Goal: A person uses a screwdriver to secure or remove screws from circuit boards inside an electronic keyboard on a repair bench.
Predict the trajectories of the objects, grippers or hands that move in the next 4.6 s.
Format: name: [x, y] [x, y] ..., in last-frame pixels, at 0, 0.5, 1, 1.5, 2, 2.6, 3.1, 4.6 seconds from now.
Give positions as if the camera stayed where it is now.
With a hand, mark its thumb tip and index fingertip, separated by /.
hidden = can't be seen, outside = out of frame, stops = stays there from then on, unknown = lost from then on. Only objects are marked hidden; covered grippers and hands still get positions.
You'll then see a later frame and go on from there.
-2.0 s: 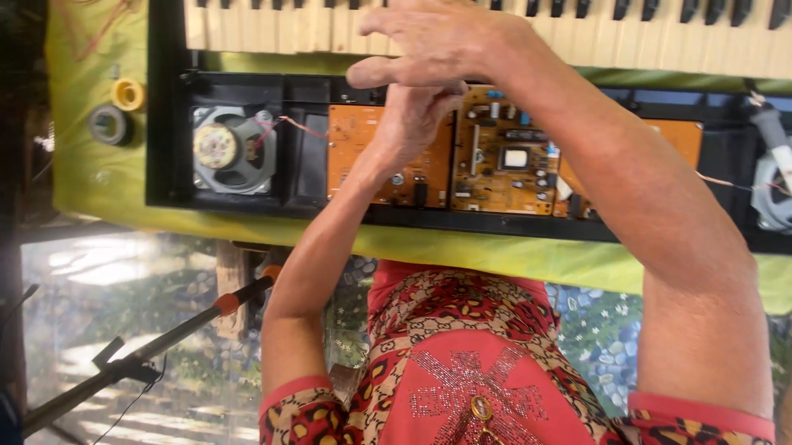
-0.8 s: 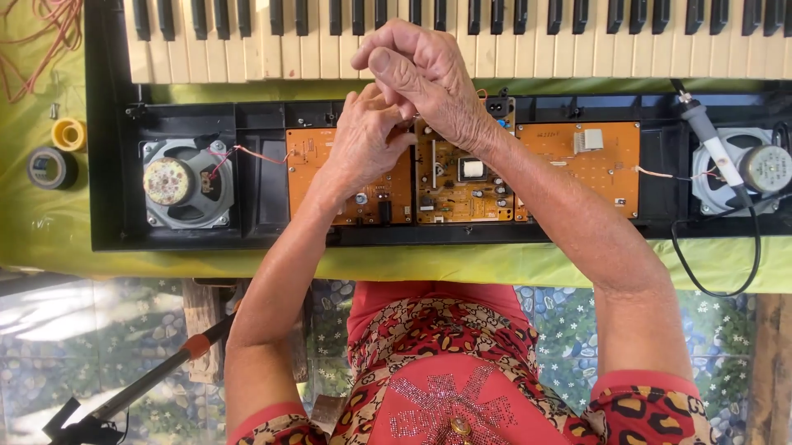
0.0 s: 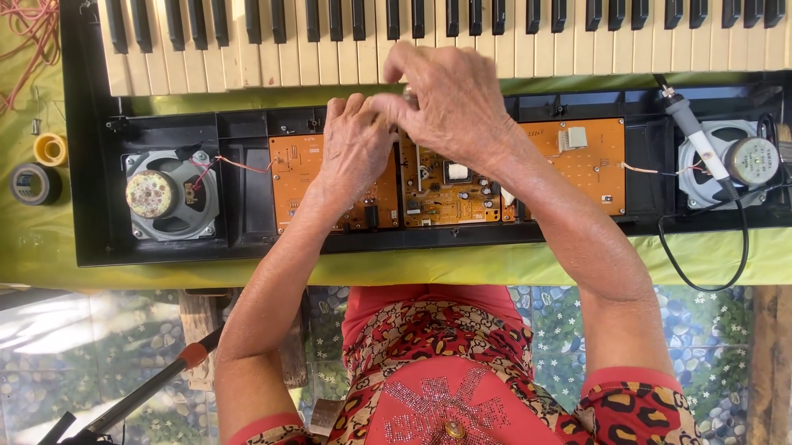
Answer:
clear-handled screwdriver with brass cap: [410, 98] [416, 97] [469, 110] [476, 129] [467, 136] [466, 134] [414, 159] [349, 184]
left hand: [382, 127]/[383, 122] [380, 123]/[380, 124] [374, 123]/[385, 108] [374, 144]/[391, 116] [373, 125]/[387, 129] [351, 117]/[345, 106] [293, 117]/[287, 104] [341, 181]/[339, 182]
right hand: [367, 90]/[402, 79] [386, 104]/[410, 90] [453, 111]/[477, 100] [476, 122]/[496, 118] [467, 131]/[485, 129] [467, 133]/[485, 127] [410, 159]/[426, 149] [339, 186]/[343, 175]

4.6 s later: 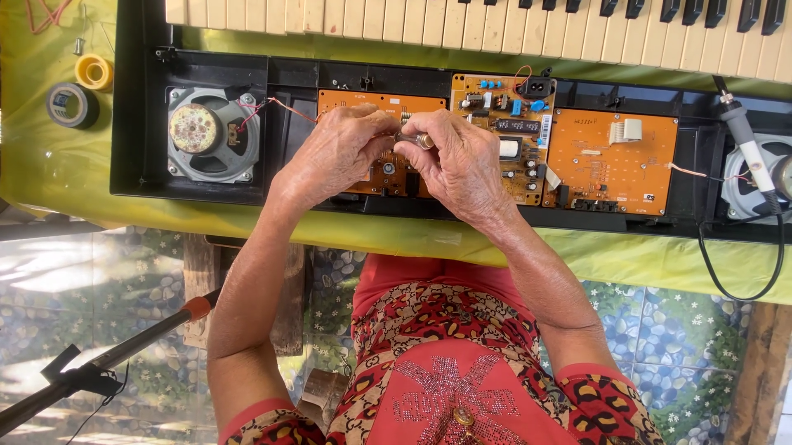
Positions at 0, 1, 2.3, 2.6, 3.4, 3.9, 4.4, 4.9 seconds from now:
clear-handled screwdriver with brass cap: [412, 140] [411, 132] hidden [382, 101] hidden hidden hidden hidden
left hand: [400, 138]/[395, 139] [395, 129]/[390, 139] [373, 121]/[373, 110] [373, 119]/[389, 92] [365, 125]/[366, 136] [369, 124]/[375, 129] [374, 129]/[374, 125] [373, 125]/[373, 114]
right hand: [401, 140]/[409, 128] [395, 128]/[407, 118] [352, 106]/[374, 93] [383, 108]/[368, 79] [335, 107]/[345, 34] [348, 96]/[347, 67] [382, 84]/[369, 62] [383, 106]/[355, 76]

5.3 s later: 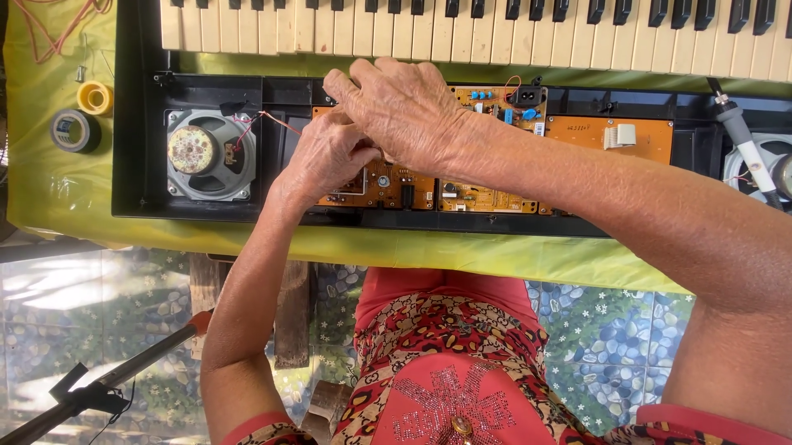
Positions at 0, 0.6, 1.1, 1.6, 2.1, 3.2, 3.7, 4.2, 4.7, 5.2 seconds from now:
clear-handled screwdriver with brass cap: hidden hidden [411, 94] [367, 119] [317, 145] hidden hidden [272, 118] [271, 117] hidden
left hand: [375, 146]/[365, 144] [365, 134]/[365, 124] [334, 81]/[324, 85] [319, 118]/[320, 119] [300, 163]/[306, 144] [297, 160]/[298, 160] [297, 155]/[291, 162] [300, 143]/[286, 159] [292, 148]/[295, 157] [301, 140]/[288, 163]
right hand: [376, 121]/[353, 84] [379, 132]/[338, 100] [429, 70]/[415, 76] [389, 108]/[364, 102] [360, 132]/[317, 131] [278, 149]/[260, 139] [208, 137]/[210, 124] [249, 124]/[263, 115] [253, 130]/[259, 114] [244, 111]/[272, 95]

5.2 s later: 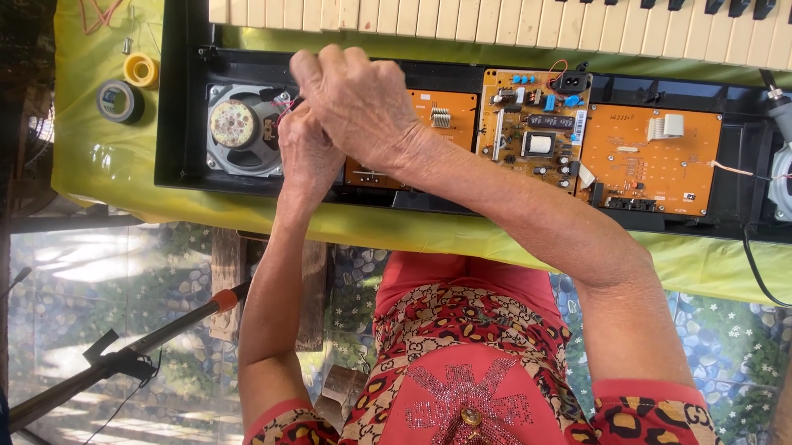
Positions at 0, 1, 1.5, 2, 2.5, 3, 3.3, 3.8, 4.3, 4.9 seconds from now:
clear-handled screwdriver with brass cap: hidden hidden hidden hidden hidden [408, 82] [468, 51] [527, 76] [472, 140] [471, 137]
left hand: [341, 117]/[327, 139] [334, 122]/[329, 114] [339, 123]/[330, 107] [336, 129]/[331, 119] [342, 127]/[336, 119] [337, 133]/[340, 132] [356, 106]/[363, 108] [369, 65]/[373, 49] [458, 149]/[467, 140] [459, 148]/[457, 146]
right hand: [293, 82]/[321, 67] [315, 99]/[291, 88] [325, 85]/[316, 81] [340, 98]/[315, 91] [344, 104]/[323, 95] [411, 69]/[407, 45] [463, 50]/[480, 15] [533, 58]/[555, 38] [468, 146]/[474, 129] [467, 137]/[469, 126]

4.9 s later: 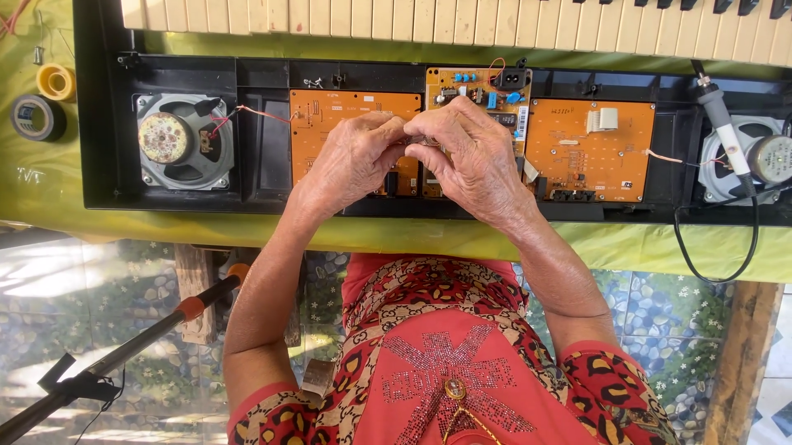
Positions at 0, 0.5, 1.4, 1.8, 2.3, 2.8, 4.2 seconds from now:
clear-handled screwdriver with brass cap: [408, 140] [424, 121] [410, 133] [395, 131] [398, 120] [392, 124] [390, 138]
left hand: [405, 146]/[403, 144] [395, 131]/[416, 111] [389, 134]/[382, 147] [388, 129]/[386, 140] [394, 121]/[380, 140] [390, 128]/[387, 138] [394, 133]/[388, 135]
right hand: [404, 140]/[405, 129] [404, 132]/[405, 102] [395, 137]/[418, 129] [389, 144]/[391, 103] [393, 125]/[411, 95] [406, 121]/[391, 105] [375, 145]/[398, 125]

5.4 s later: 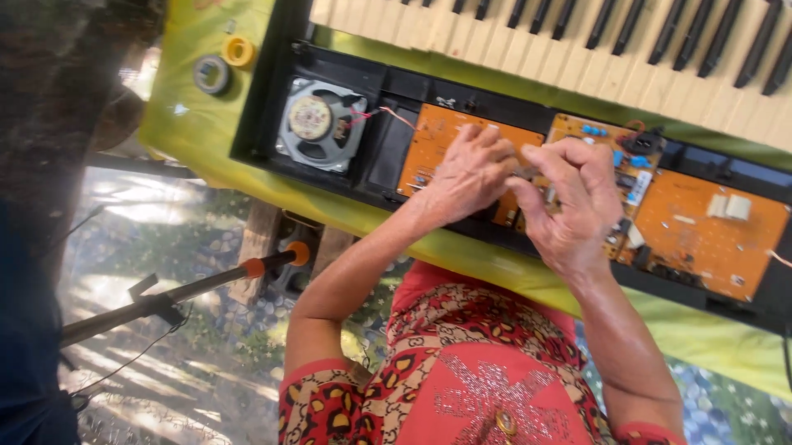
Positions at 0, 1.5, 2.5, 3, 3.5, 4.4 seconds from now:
clear-handled screwdriver with brass cap: [525, 171] hidden [636, 195] [627, 199] [621, 200] [629, 199]
left hand: [512, 177]/[502, 174] [500, 159]/[514, 157] [496, 156]/[510, 168] [498, 159]/[502, 160] [500, 164]/[510, 166] [469, 87]/[469, 78]
right hand: [520, 173]/[531, 148] [561, 169]/[549, 143] [646, 187]/[654, 177] [641, 188]/[647, 183] [635, 192]/[640, 185] [638, 192]/[674, 178]

